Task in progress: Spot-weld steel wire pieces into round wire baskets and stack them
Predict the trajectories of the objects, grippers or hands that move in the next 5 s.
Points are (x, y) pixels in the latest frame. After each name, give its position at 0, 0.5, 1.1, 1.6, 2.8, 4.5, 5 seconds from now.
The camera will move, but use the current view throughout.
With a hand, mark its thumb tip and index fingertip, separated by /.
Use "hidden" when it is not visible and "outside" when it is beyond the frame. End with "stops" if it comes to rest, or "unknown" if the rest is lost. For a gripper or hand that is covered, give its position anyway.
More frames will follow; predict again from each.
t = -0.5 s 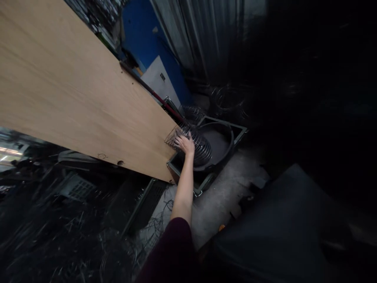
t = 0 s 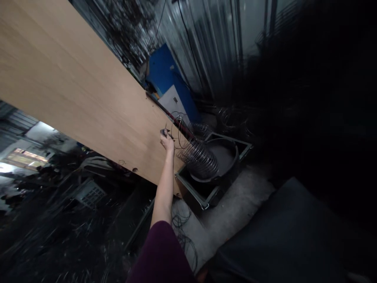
round wire basket: (175, 131) outside outside hidden outside outside outside

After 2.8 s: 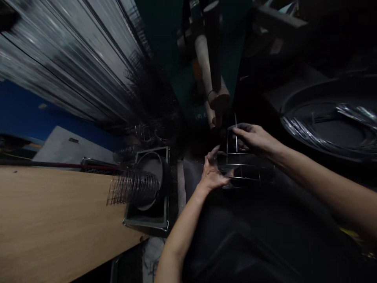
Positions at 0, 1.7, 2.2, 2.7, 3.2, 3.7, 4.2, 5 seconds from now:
round wire basket: (243, 169) (220, 142) (222, 144) (222, 144) (222, 144) (225, 144) (222, 144) (217, 144)
bent steel wire piece: (236, 135) (218, 129) (221, 131) hidden hidden hidden hidden hidden
bent steel wire piece: hidden hidden (351, 138) (332, 135) (306, 130) (248, 90) (223, 121) (219, 124)
left hand: (234, 171)/(217, 147) (216, 141)/(207, 124) (200, 178)/(190, 165) outside (316, 112)/(332, 112) (213, 146)/(200, 118) (208, 143)/(190, 124) (203, 140)/(188, 121)
right hand: (231, 130)/(229, 131) (223, 105)/(219, 108) (351, 135)/(361, 135) unknown

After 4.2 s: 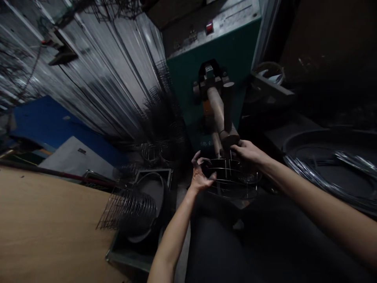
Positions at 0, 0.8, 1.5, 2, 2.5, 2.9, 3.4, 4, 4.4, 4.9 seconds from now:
round wire basket: (230, 175) (224, 174) (278, 245) (249, 227) (256, 227) (255, 230) (252, 225) (235, 186) (233, 175) (230, 172)
bent steel wire piece: (231, 153) (227, 156) (265, 188) (248, 181) (249, 181) (251, 183) (252, 178) (244, 151) (239, 146) hidden
left hand: (216, 172)/(200, 152) (211, 169)/(198, 149) (234, 211)/(225, 183) (271, 187)/(271, 187) (268, 186)/(262, 188) (262, 177)/(261, 182) (241, 248)/(249, 227) (233, 192)/(220, 174) (228, 177)/(210, 161) (226, 172)/(208, 154)
right hand: (222, 144)/(229, 147) (219, 143)/(226, 146) (303, 228)/(288, 208) (234, 167)/(230, 166) (251, 172)/(242, 159) (248, 227)/(244, 230) (246, 203)/(249, 202) (231, 158)/(237, 159) (225, 147)/(231, 147) unknown

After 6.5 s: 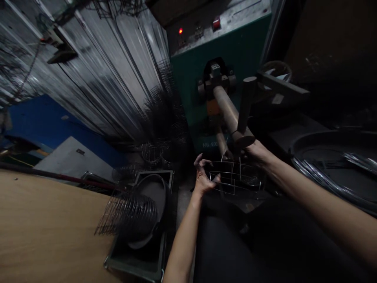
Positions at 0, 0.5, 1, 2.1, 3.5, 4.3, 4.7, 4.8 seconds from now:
round wire basket: (234, 177) (233, 176) (233, 176) (261, 194) outside outside (287, 281) outside
bent steel wire piece: hidden hidden hidden (274, 151) hidden (239, 162) stops
right hand: (230, 140)/(241, 142) (230, 142)/(239, 142) (230, 142)/(239, 142) (257, 161)/(258, 165) (290, 209)/(282, 202) (265, 168)/(247, 158) (263, 166)/(245, 158) (261, 166)/(245, 159)

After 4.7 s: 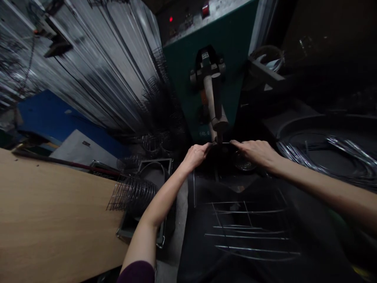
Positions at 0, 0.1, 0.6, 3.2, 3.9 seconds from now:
round wire basket: (250, 230) (251, 232) (244, 227) (207, 167) (202, 162)
bent steel wire piece: (223, 145) (223, 144) (221, 144) (233, 153) (229, 146)
left hand: (210, 149)/(213, 146) (211, 148)/(213, 146) (209, 148)/(211, 148) (190, 165)/(195, 169) (185, 160)/(190, 163)
right hand: (243, 148)/(230, 142) (241, 148)/(230, 143) (232, 146)/(232, 147) (305, 175)/(300, 177) (226, 150)/(227, 152)

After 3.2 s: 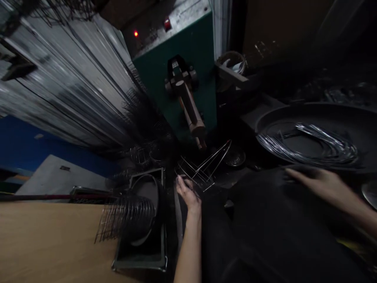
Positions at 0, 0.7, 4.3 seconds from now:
bent steel wire piece: (218, 156) (213, 150) (217, 158)
left hand: (179, 175)/(185, 178) (173, 170)/(179, 172) (177, 177)/(181, 176)
right hand: (285, 167)/(282, 169) (210, 155)/(213, 156) unknown

